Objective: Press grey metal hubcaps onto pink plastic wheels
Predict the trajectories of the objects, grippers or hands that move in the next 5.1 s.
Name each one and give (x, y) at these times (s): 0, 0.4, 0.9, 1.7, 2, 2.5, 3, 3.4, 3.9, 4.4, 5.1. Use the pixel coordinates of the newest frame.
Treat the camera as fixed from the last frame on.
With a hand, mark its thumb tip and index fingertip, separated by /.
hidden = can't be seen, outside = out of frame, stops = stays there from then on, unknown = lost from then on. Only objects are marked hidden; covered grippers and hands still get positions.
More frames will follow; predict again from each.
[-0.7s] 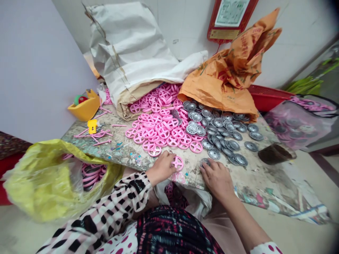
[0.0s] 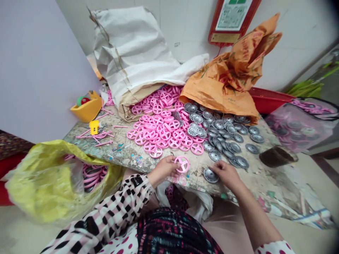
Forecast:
pink plastic wheel: (182, 165) (188, 167) (188, 171) hidden hidden hidden hidden hidden hidden hidden hidden
grey metal hubcap: (211, 174) (193, 167) (189, 173) hidden hidden hidden hidden hidden hidden hidden hidden
pink plastic wheel: (156, 151) (156, 151) (156, 151) (157, 152) (174, 159) (185, 163) (185, 170) (183, 201) hidden hidden hidden
grey metal hubcap: (215, 155) (215, 155) (215, 155) (215, 155) (207, 162) (192, 162) (185, 172) hidden hidden hidden hidden
pink plastic wheel: (150, 147) (150, 147) (150, 147) (150, 147) (150, 147) (150, 147) (150, 147) (151, 147) (151, 147) (175, 159) (180, 173)
grey metal hubcap: hidden hidden hidden hidden hidden (202, 132) (202, 132) (202, 132) (197, 130) (176, 156) (180, 174)
left hand: (183, 166)/(181, 162) (190, 168)/(188, 163) (194, 177)/(189, 168) (157, 158)/(157, 159) (172, 163)/(170, 163) (182, 161)/(180, 160) (188, 167)/(183, 167) (153, 154)/(154, 151) (151, 153)/(152, 153) (171, 158)/(169, 157) (179, 169)/(176, 164)
right hand: (209, 166)/(215, 170) (198, 162)/(200, 167) (191, 166)/(192, 166) (211, 160)/(212, 155) (207, 163)/(208, 157) (197, 160)/(201, 162) (188, 167)/(187, 166) (191, 169)/(188, 165) (195, 136)/(192, 132) (182, 155)/(180, 151) (181, 173)/(180, 169)

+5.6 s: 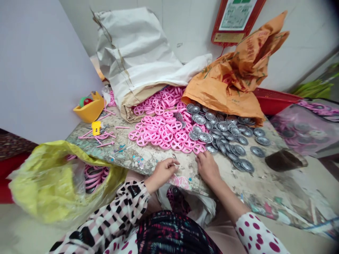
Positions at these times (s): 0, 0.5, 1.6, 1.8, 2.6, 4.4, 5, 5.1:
pink plastic wheel: (199, 150) (192, 163) (184, 157) (183, 157) (189, 173) hidden hidden hidden
grey metal hubcap: (212, 148) (212, 148) (205, 150) (206, 153) (189, 175) hidden hidden hidden
pink plastic wheel: hidden hidden hidden hidden (177, 145) (178, 164) (180, 168) (181, 175)
grey metal hubcap: hidden hidden hidden hidden hidden (179, 164) (180, 170) (181, 176)
left hand: (178, 168)/(179, 164) (186, 168)/(192, 161) (182, 157)/(178, 157) (180, 157)/(176, 157) (189, 170)/(184, 167) (177, 170)/(178, 161) (178, 174)/(179, 168) (179, 176)/(181, 167)
right hand: (198, 157)/(198, 157) (197, 162)/(196, 163) (204, 151)/(210, 147) (205, 150)/(209, 149) (189, 170)/(190, 168) (180, 164)/(180, 158) (180, 168)/(181, 166) (181, 175)/(182, 172)

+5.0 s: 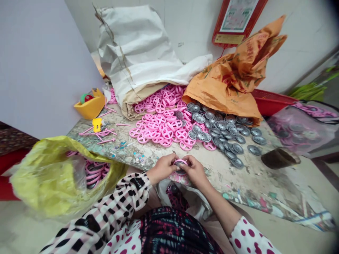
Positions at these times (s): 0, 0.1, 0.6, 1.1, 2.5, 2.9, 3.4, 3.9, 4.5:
pink plastic wheel: (181, 164) (182, 171) hidden hidden hidden hidden hidden hidden hidden
pink plastic wheel: hidden hidden (159, 143) (176, 160) (180, 163) (183, 168) hidden hidden hidden
grey metal hubcap: hidden hidden (201, 136) (200, 138) (181, 162) (183, 169) hidden hidden hidden
pink plastic wheel: hidden hidden hidden (173, 153) (175, 152) (175, 152) (176, 154) (174, 149) (181, 156)
grey metal hubcap: hidden hidden hidden hidden (204, 149) (204, 149) (204, 150) (194, 161) (190, 156)
left hand: (178, 170)/(180, 165) (180, 173)/(181, 164) (163, 147)/(163, 146) (173, 163)/(172, 164) (183, 156)/(183, 154) (185, 162)/(185, 164) (177, 160)/(177, 158) (173, 152)/(171, 154) (177, 155)/(176, 155)
right hand: (181, 165)/(182, 163) (182, 171)/(182, 169) (200, 140)/(202, 133) (198, 139)/(200, 136) (184, 160)/(186, 150) (184, 165)/(183, 164) (203, 154)/(205, 148) (193, 166)/(193, 161) (195, 154)/(199, 157)

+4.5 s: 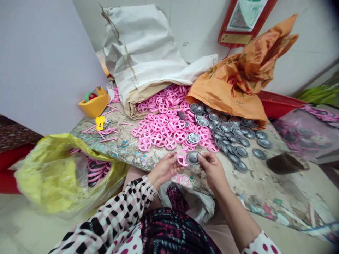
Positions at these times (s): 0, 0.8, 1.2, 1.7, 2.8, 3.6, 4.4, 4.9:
pink plastic wheel: (183, 158) (186, 181) hidden hidden hidden hidden hidden hidden
grey metal hubcap: (193, 158) (186, 182) hidden hidden hidden hidden hidden hidden
pink plastic wheel: (170, 143) (170, 143) (171, 145) (176, 159) (184, 163) (187, 183) hidden hidden
grey metal hubcap: hidden hidden hidden hidden (183, 160) (187, 182) hidden hidden
pink plastic wheel: hidden hidden hidden hidden hidden (188, 146) (186, 149) (180, 158)
grey metal hubcap: (194, 138) (194, 138) (194, 138) (194, 138) (194, 138) (194, 138) (189, 143) (186, 151)
left hand: (179, 156)/(178, 156) (181, 160)/(180, 157) (170, 152)/(170, 151) (175, 162)/(174, 153) (187, 165)/(182, 157) (185, 172)/(184, 166) (182, 157)/(183, 157) (174, 165)/(174, 167)
right hand: (197, 157)/(201, 159) (187, 177)/(186, 177) (208, 151)/(205, 146) (204, 154)/(200, 151) (195, 163)/(190, 155) (187, 175)/(185, 173) (194, 140)/(194, 136) (184, 151)/(185, 146)

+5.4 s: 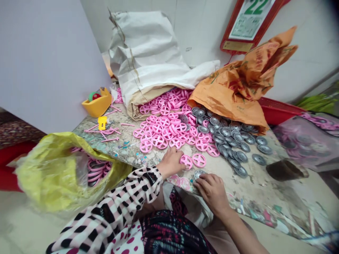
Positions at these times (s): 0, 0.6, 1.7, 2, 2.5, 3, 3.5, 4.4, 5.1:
pink plastic wheel: (186, 162) (188, 165) (187, 205) hidden hidden hidden hidden hidden hidden
grey metal hubcap: (200, 176) (206, 169) hidden hidden hidden hidden hidden hidden hidden
pink plastic wheel: hidden (176, 143) (181, 160) (181, 159) (188, 165) (188, 171) (192, 171) hidden hidden
grey metal hubcap: hidden hidden (236, 163) (238, 165) (209, 163) (188, 170) (193, 173) hidden hidden
pink plastic wheel: hidden hidden hidden hidden (176, 144) (176, 144) (176, 144) (176, 144) (191, 165)
grey metal hubcap: hidden hidden (241, 171) (241, 171) (241, 171) (241, 171) (241, 171) (241, 171) (224, 164)
left hand: (186, 167)/(183, 156) (190, 162)/(185, 158) (176, 167)/(179, 163) (182, 166)/(179, 166) (182, 160)/(182, 162) (185, 167)/(184, 166) (194, 173)/(190, 168) (173, 152)/(175, 146) (185, 162)/(183, 163)
right hand: (199, 181)/(197, 178) (209, 167)/(212, 169) (201, 188)/(197, 182) (235, 166)/(240, 163) (216, 173)/(210, 162) (197, 178)/(192, 164) (195, 168)/(194, 164) (202, 196)/(196, 191) (229, 165)/(227, 159)

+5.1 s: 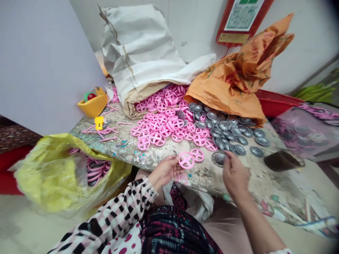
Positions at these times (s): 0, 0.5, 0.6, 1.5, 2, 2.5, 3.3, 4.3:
pink plastic wheel: (186, 160) (187, 169) (188, 169) hidden hidden hidden hidden hidden
grey metal hubcap: (220, 158) (188, 168) (188, 169) hidden hidden hidden hidden hidden
pink plastic wheel: (197, 155) (197, 155) (197, 155) (193, 155) (181, 162) (181, 162) (180, 163) (183, 184)
grey metal hubcap: hidden hidden hidden hidden (221, 146) (213, 158) (183, 161) (183, 186)
left hand: (182, 158)/(180, 159) (188, 167)/(184, 164) (189, 168)/(185, 165) (179, 164)/(179, 162) (178, 160)/(176, 160) stops
right hand: (225, 159)/(223, 152) (192, 167)/(192, 158) (191, 168)/(191, 161) (193, 161)/(190, 161) (220, 150)/(223, 144) (212, 164)/(212, 157) (186, 159)/(191, 159) (184, 181)/(182, 176)

